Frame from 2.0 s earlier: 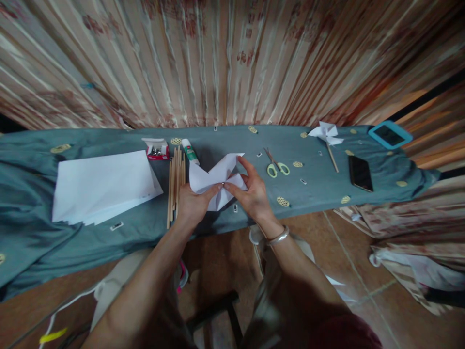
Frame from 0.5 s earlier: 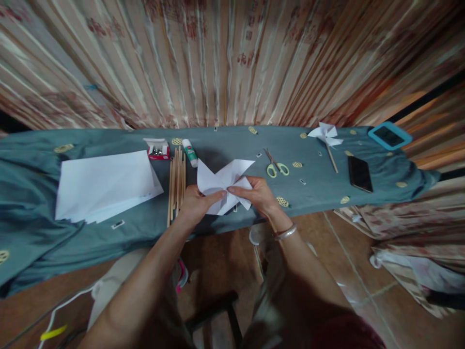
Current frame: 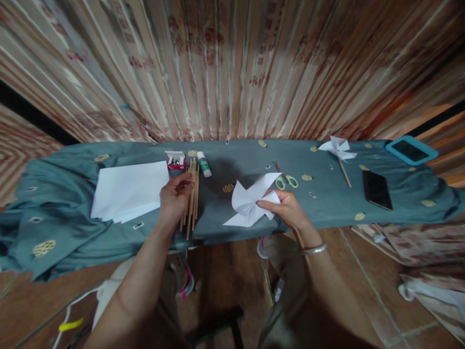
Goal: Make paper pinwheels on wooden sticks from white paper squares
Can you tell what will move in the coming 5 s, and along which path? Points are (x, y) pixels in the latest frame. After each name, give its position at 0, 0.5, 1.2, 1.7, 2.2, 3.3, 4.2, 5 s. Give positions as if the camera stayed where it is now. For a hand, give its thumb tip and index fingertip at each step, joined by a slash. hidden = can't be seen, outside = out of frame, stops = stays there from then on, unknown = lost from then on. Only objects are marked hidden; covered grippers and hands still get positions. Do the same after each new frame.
white paper pinwheel head: (254, 202) (252, 205) (248, 205) (249, 204) (255, 217) (261, 222) (259, 220) (256, 220)
wooden stick: hidden hidden (199, 183) (217, 193) (228, 208) (231, 214) stops
white and green glue stick: (204, 164) (204, 164) (216, 161) (224, 158) stops
left hand: (194, 182)/(192, 176) (205, 191)/(200, 188) (194, 190)/(194, 189) (216, 204)/(214, 198) (223, 215)/(227, 213) (221, 219)/(228, 217) (219, 220)/(227, 218) (217, 220)/(226, 217)
right hand: (257, 203)/(258, 200) (256, 208)/(257, 208) (252, 208)/(255, 206) (249, 208)/(250, 206) (269, 220)/(258, 210) (272, 216)/(258, 208) stops

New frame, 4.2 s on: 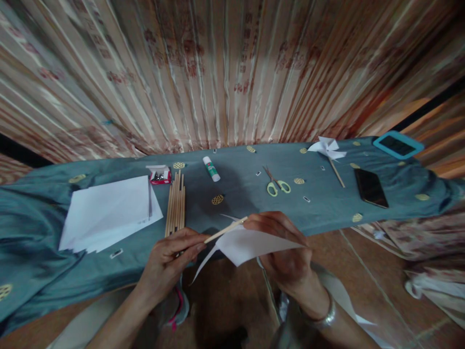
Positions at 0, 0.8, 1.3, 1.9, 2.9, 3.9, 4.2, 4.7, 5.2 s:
white paper pinwheel head: (246, 242) (243, 244) (244, 239) (237, 226) (236, 227) (225, 223) (226, 220) (237, 223) (222, 234)
wooden stick: (216, 236) (215, 234) (215, 235) (206, 238) (208, 237) (200, 238) (201, 237) (215, 251) (212, 288)
left hand: (203, 244)/(213, 240) (201, 244)/(211, 239) (201, 244)/(213, 240) (200, 243)/(212, 238) (201, 244)/(211, 240) (194, 247)/(204, 241) (197, 240)/(205, 238) (216, 261)/(222, 254) (221, 280)/(221, 269)
right hand: (258, 239)/(244, 228) (258, 240)/(241, 228) (254, 238)/(240, 228) (240, 222)/(240, 223) (238, 225)/(234, 220) (228, 221)/(228, 219) (228, 219)/(229, 215) (241, 222)/(243, 221) (225, 231)/(225, 230)

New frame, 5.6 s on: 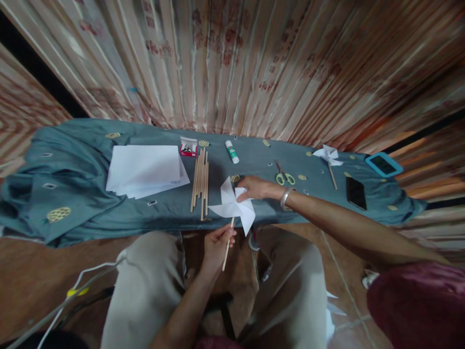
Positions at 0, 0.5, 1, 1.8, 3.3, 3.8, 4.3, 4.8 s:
wooden stick: (229, 238) (232, 234) (231, 232) (229, 228) (230, 229) (230, 227) stops
right hand: (237, 203)/(242, 200) (236, 202)/(243, 200) (237, 202)/(241, 201) (236, 202)/(239, 202) (234, 202)/(239, 201) (230, 199)/(242, 199) (241, 181)/(241, 174) (241, 194)/(243, 180)

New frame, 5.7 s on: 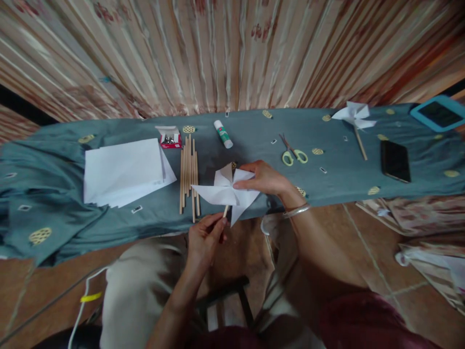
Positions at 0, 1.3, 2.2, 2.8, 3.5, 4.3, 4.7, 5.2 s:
white paper pinwheel head: (231, 189) (237, 167) (231, 167) (232, 167) (232, 165) stops
wooden stick: (224, 215) (215, 180) (189, 185) stops
metal thumbtack: hidden hidden (233, 167) (234, 168) (237, 165) (240, 166) (260, 173) hidden
left hand: (228, 219)/(228, 214) (211, 181)/(216, 185) (228, 178)/(222, 166) (232, 167)/(224, 153) (237, 161)/(231, 152) (232, 161)/(226, 151) stops
right hand: (234, 187)/(235, 183) (236, 169)/(240, 167) (233, 168)/(236, 168) (233, 169)/(236, 168) (238, 167)/(236, 168) (244, 167)/(242, 168) (263, 173)/(259, 173) (242, 181)/(237, 179)

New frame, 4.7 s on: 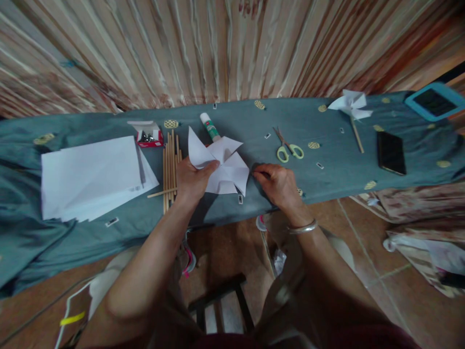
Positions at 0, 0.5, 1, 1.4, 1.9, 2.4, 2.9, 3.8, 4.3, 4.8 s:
white paper pinwheel head: (220, 164) (219, 163) (221, 163) (220, 163) (216, 161) (211, 160) (225, 167) (217, 166) (203, 159) (211, 164)
left hand: (220, 161)/(213, 151) (221, 160)/(215, 150) (225, 163)/(219, 154) (223, 165)/(217, 154) (219, 163)/(211, 154) (212, 161)/(204, 157) (226, 170)/(216, 160) (221, 166)/(211, 154) (206, 160)/(196, 155) (212, 164)/(205, 154)
right hand: (256, 173)/(252, 172) (233, 185)/(227, 182) (227, 173)/(229, 175) (227, 171)/(229, 174) (233, 167)/(233, 170) (253, 172)/(249, 161) (237, 170)/(234, 173) (278, 153)/(273, 154) (260, 167)/(253, 165) (251, 170)/(247, 170)

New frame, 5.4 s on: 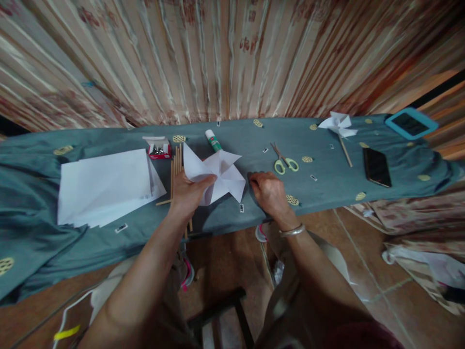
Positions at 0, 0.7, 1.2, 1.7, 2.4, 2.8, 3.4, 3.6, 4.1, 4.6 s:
white paper pinwheel head: (216, 174) (220, 174) (221, 176) (220, 176) (220, 177) (219, 176) (219, 177) (219, 176) (222, 179) (223, 181)
metal thumbtack: hidden (239, 179) (225, 179) (224, 179) (224, 179) (223, 179) (223, 178) (222, 179) (224, 181) (225, 183)
left hand: (217, 175)/(209, 165) (221, 178)/(215, 174) (224, 179)/(219, 174) unknown
right hand: (254, 181)/(249, 180) (241, 184)/(241, 181) (227, 182)/(226, 179) (225, 182)/(226, 179) (225, 181)/(226, 179) (226, 182)/(227, 180) (224, 181)/(226, 180) (224, 181)/(225, 181) (224, 181)/(238, 156) (226, 184)/(239, 157)

